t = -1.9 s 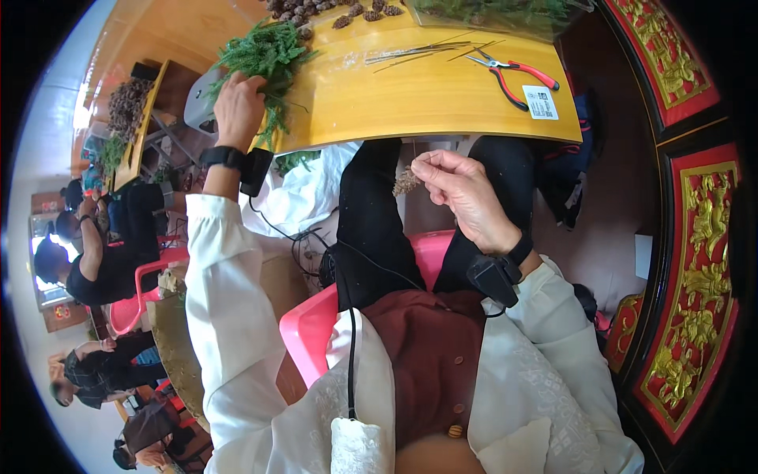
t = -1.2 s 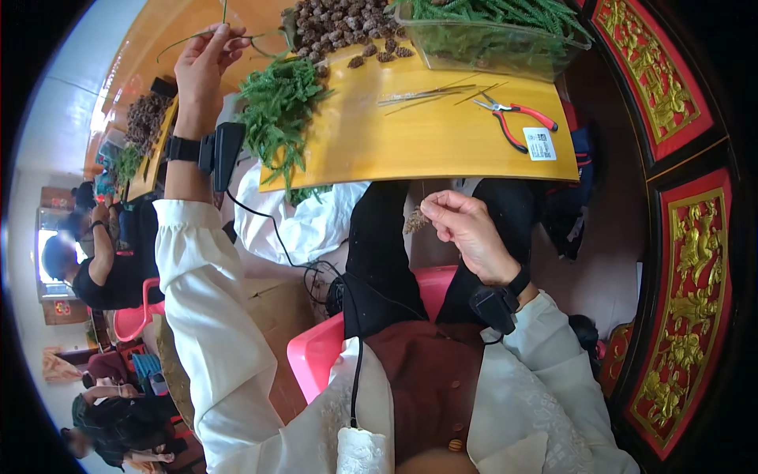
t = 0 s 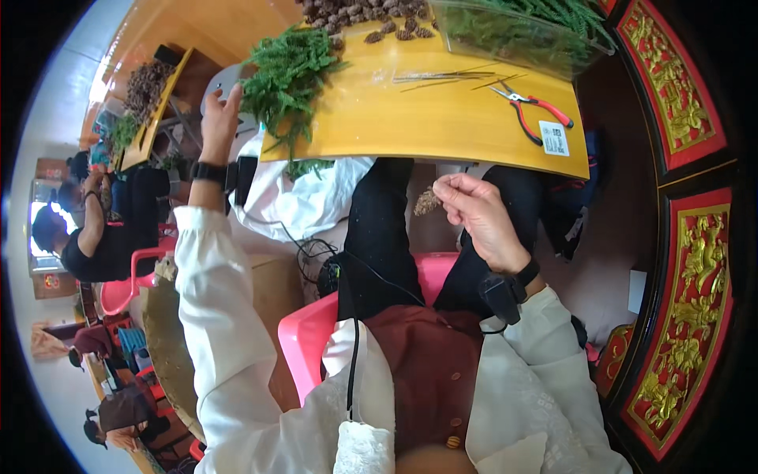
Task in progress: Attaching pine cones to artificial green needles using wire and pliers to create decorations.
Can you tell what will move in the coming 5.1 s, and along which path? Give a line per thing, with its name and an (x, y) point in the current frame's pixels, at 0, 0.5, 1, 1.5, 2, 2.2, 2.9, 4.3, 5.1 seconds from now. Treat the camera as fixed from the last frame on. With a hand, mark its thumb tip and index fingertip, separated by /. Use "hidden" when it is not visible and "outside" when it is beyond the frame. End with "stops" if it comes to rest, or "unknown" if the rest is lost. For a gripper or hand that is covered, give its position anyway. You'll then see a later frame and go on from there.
small wired pine cone: (428, 201) (425, 201) (423, 196) (431, 189) (432, 195) (432, 203) (447, 191) hidden hidden
green needle sprig: hidden hidden (332, 65) (347, 74) (388, 187) (401, 186) (401, 169) (422, 198) (429, 203)
left hand: (236, 87)/(219, 92) (292, 50)/(285, 30) (321, 63)/(316, 59) (325, 70)/(324, 70) (370, 164)/(386, 154) (359, 157)/(394, 155) (377, 166)/(381, 153) (403, 185)/(408, 180) (410, 187)/(418, 186)
right hand: (440, 187)/(433, 189) (438, 184)/(432, 188) (436, 183)/(429, 185) (445, 176)/(437, 178) (444, 176)/(432, 173) (440, 185)/(432, 179) (455, 176)/(450, 172) (449, 202)/(451, 199) (451, 198)/(454, 196)

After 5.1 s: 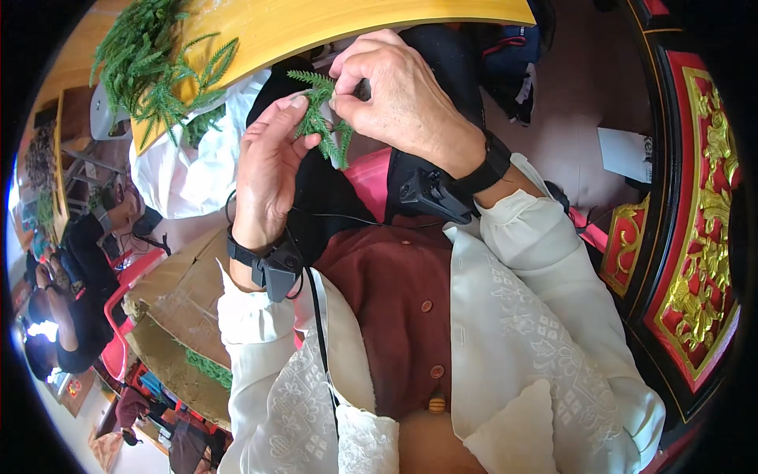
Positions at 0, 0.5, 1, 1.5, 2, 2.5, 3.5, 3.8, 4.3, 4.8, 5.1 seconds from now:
small wired pine cone: hidden hidden (310, 98) (305, 110) (314, 102) (317, 105) (290, 128) (303, 134) (318, 138) (304, 143) (311, 147)
green needle sprig: (322, 113) (301, 113) (290, 107) (292, 97) (298, 91) (303, 106) (302, 102) (327, 121) (344, 137) (339, 150) (340, 144)
left hand: (290, 105)/(301, 98) (269, 104)/(279, 97) (263, 97)/(269, 87) (264, 97)/(256, 85) (261, 99)/(265, 97) (276, 101)/(289, 92) (274, 109)/(276, 99) (287, 108)/(293, 99) (303, 112)/(311, 99) (301, 108)/(311, 103) (308, 119)/(313, 110)
right hand: (349, 95)/(351, 92) (326, 115)/(328, 94) (324, 116)/(333, 92) (319, 123)/(331, 104) (329, 118)/(342, 99) (327, 119)/(341, 102) (309, 146)/(321, 127) (303, 101)/(318, 84) (316, 94)/(312, 91) (322, 98)/(322, 92) (339, 72)/(337, 60)

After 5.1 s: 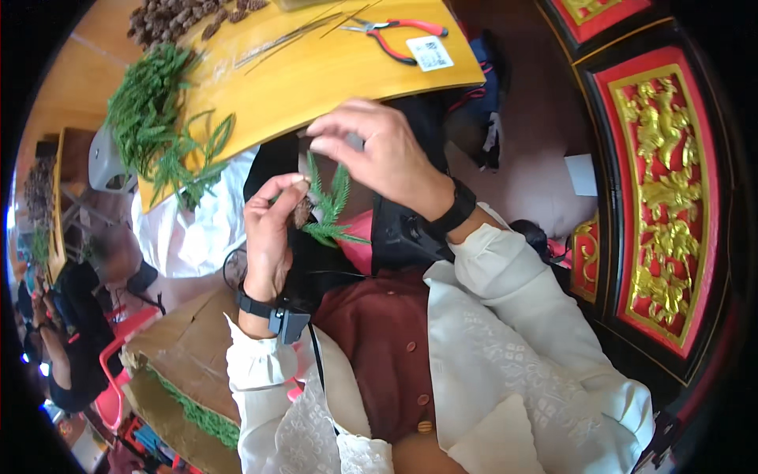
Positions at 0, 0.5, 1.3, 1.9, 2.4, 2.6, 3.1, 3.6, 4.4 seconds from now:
small wired pine cone: (303, 211) (293, 196) (299, 196) (304, 200) (283, 217) (283, 219) (283, 199) (264, 220) (272, 205)
green needle sprig: (328, 207) (319, 194) (318, 187) (328, 207) (311, 230) (308, 233) (304, 200) (285, 236) (302, 216)
red-handled needle-nose pliers: (391, 33) (390, 27) (327, 99) (305, 148) (321, 157) (322, 158) (314, 159) (319, 158) (320, 148)
left hand: (299, 186)/(304, 178) (289, 168)/(291, 163) (295, 168)/(299, 165) (290, 172)/(295, 167) (274, 180)/(280, 177) (278, 182)/(282, 178) (276, 168)/(279, 169) (268, 182)/(279, 181) (270, 164)/(277, 160)
right hand: (324, 145)/(322, 134) (403, 52)/(413, 16) (302, 142)/(309, 126) (317, 164)/(314, 145) (343, 164)/(327, 146) (345, 168)/(327, 146) (339, 163)/(347, 152) (350, 159)/(325, 143) (353, 151)/(337, 136)

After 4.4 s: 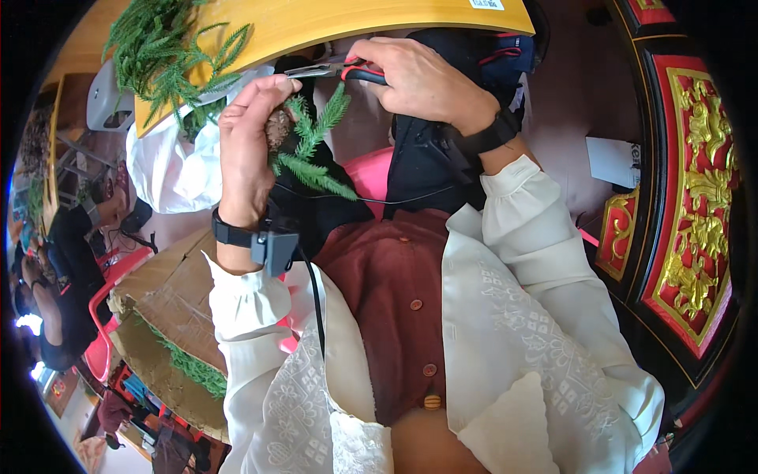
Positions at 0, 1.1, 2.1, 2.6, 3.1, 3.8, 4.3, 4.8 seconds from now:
small wired pine cone: (277, 128) (283, 128) (265, 151) (291, 117) (284, 123) (282, 118) stops
green needle sprig: (310, 142) (308, 134) (295, 171) (324, 125) (309, 119) (301, 111) (307, 114) (304, 119)
red-handled needle-nose pliers: (340, 71) (330, 77) (340, 80) (339, 64) (354, 35) (324, 82) (319, 80) (301, 72)
left hand: (280, 83)/(289, 80) (278, 89)/(284, 88) (279, 105)/(292, 106) (289, 90)/(297, 83) (280, 88)/(286, 82) (275, 84)/(278, 80) (271, 85)/(278, 78) (278, 82)/(285, 89)
right hand: (374, 81)/(359, 64) (354, 92)/(358, 79) (360, 82)/(353, 61) (366, 76)/(365, 58) (361, 62)/(375, 57) (341, 100)/(359, 88) (341, 95)/(356, 86) (332, 58)/(338, 48)

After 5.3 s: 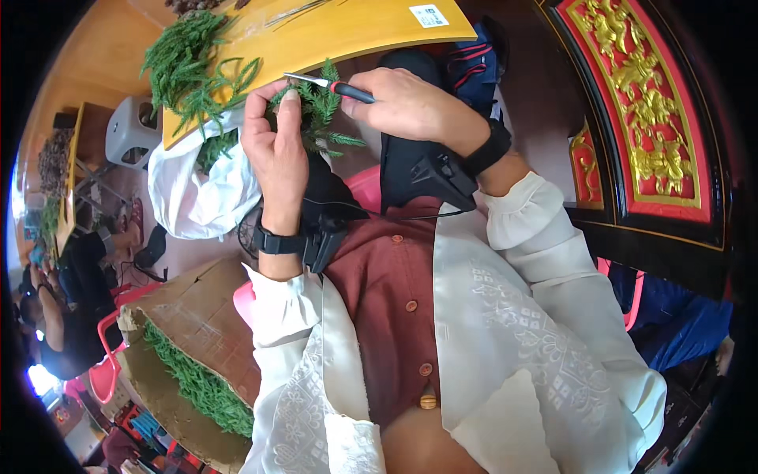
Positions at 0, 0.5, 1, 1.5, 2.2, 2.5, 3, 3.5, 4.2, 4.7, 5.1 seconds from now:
small wired pine cone: hidden hidden hidden hidden (296, 141) (306, 143) hidden hidden hidden outside hidden
green needle sprig: (320, 116) (316, 128) (317, 125) (320, 131) (326, 152) (328, 159) (331, 150) (327, 142) outside outside hidden
red-handled needle-nose pliers: (332, 85) (340, 100) (341, 105) (339, 104) (345, 100) (344, 100) (344, 109) (343, 106) outside outside outside
left hand: (291, 93)/(292, 88) (295, 107)/(294, 103) (297, 114)/(294, 106) (296, 110)/(297, 104) (291, 111)/(299, 109) (300, 115)/(305, 113) (306, 117)/(309, 118) (309, 129)/(310, 109) (310, 121)/(277, 105) (332, 138)/(309, 118) (332, 135)/(316, 119)
right hand: (348, 107)/(359, 100) (355, 133)/(351, 133) (367, 137)/(360, 123) (362, 128)/(366, 122) (360, 123)/(369, 111) (365, 113)/(363, 101) (359, 127)/(357, 118) (364, 116)/(364, 107) outside outside (383, 4)/outside

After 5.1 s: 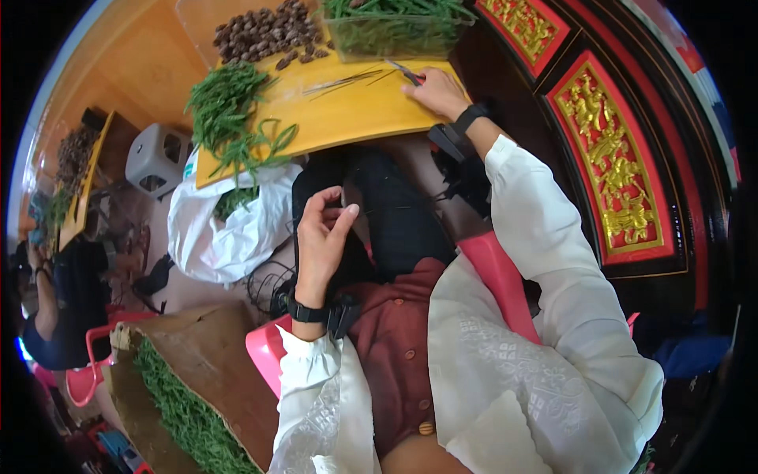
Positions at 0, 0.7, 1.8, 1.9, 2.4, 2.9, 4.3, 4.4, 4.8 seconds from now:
red-handled needle-nose pliers: (410, 75) (426, 88) stops
thin piece of wire: hidden hidden (342, 105) (342, 105) (331, 107) (332, 128) (395, 147) (392, 151) (367, 179)
left hand: (352, 210)/(338, 193) (379, 104)/(359, 91) (316, 114)/(305, 111) (316, 120)/(304, 120) (327, 137)/(316, 131) (330, 168)/(322, 130) (289, 61)/(285, 31) (285, 66)/(292, 33) (298, 53)/(295, 38)
right hand: (404, 87)/(420, 83) (409, 102)/(422, 84) (407, 124)/(412, 111) (407, 126)/(412, 112) (343, 122)/(344, 101) (335, 150)/(329, 128) (395, 145)/(391, 153) (394, 147)/(389, 154) (375, 161)/(375, 170)

